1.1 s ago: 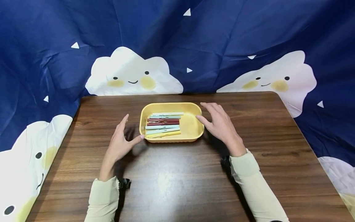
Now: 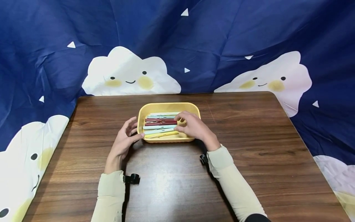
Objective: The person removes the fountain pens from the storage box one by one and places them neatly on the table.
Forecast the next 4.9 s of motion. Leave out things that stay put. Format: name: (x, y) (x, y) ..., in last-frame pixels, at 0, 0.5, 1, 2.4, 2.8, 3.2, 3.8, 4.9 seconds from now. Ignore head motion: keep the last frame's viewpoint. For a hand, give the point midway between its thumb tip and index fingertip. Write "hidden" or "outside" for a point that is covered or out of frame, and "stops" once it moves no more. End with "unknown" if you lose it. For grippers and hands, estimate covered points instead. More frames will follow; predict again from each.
yellow fountain pen: (161, 134) (161, 134) (160, 135) (162, 131) (163, 130) (163, 130) (178, 117) (193, 114)
right hand: (179, 125) (176, 133) (175, 134) (177, 129) (180, 127) (183, 125) (194, 118) (208, 115)

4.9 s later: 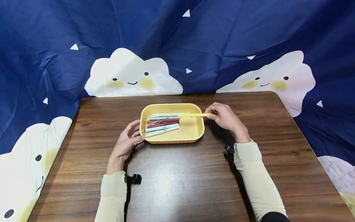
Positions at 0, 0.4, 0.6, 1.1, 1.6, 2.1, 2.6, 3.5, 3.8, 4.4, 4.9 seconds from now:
yellow fountain pen: (195, 115) (199, 114) (202, 113) (211, 112) (218, 110) (222, 112) (224, 114) stops
right hand: (210, 115) (216, 115) (218, 114) (226, 114) (233, 112) (236, 113) (238, 115) (238, 114) (238, 113) (239, 112) (234, 107)

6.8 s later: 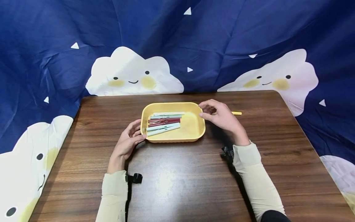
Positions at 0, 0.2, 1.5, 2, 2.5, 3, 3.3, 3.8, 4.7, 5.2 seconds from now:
right hand: (204, 111) (197, 113) (176, 132) (174, 133) (174, 130) (174, 131) (174, 132) (175, 133) (177, 130) (180, 128)

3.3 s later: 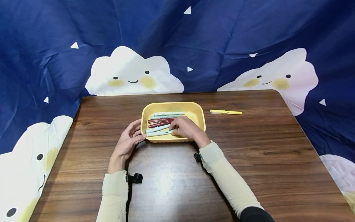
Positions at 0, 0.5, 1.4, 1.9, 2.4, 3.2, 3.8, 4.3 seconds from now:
light blue fountain pen: (164, 133) (164, 134) (166, 131) (169, 129) (173, 125) (184, 118) (190, 118) (197, 117)
right hand: (174, 132) (175, 133) (177, 130) (181, 127) (186, 124) (195, 118) (203, 118) (208, 117)

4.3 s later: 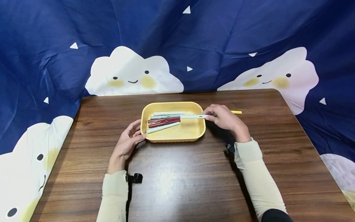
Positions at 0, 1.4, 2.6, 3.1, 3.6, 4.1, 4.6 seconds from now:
light blue fountain pen: (197, 117) (211, 114) (222, 114) (224, 114) stops
right hand: (208, 117) (222, 115) (233, 114) (235, 115) stops

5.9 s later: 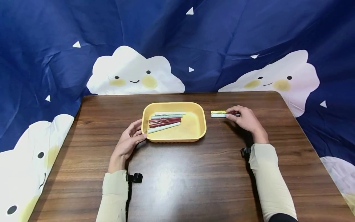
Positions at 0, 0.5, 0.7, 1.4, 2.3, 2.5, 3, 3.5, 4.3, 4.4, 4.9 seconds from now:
right hand: (230, 114) (219, 113) (213, 112) (198, 115) (181, 120) (177, 122) (172, 125) (171, 129) stops

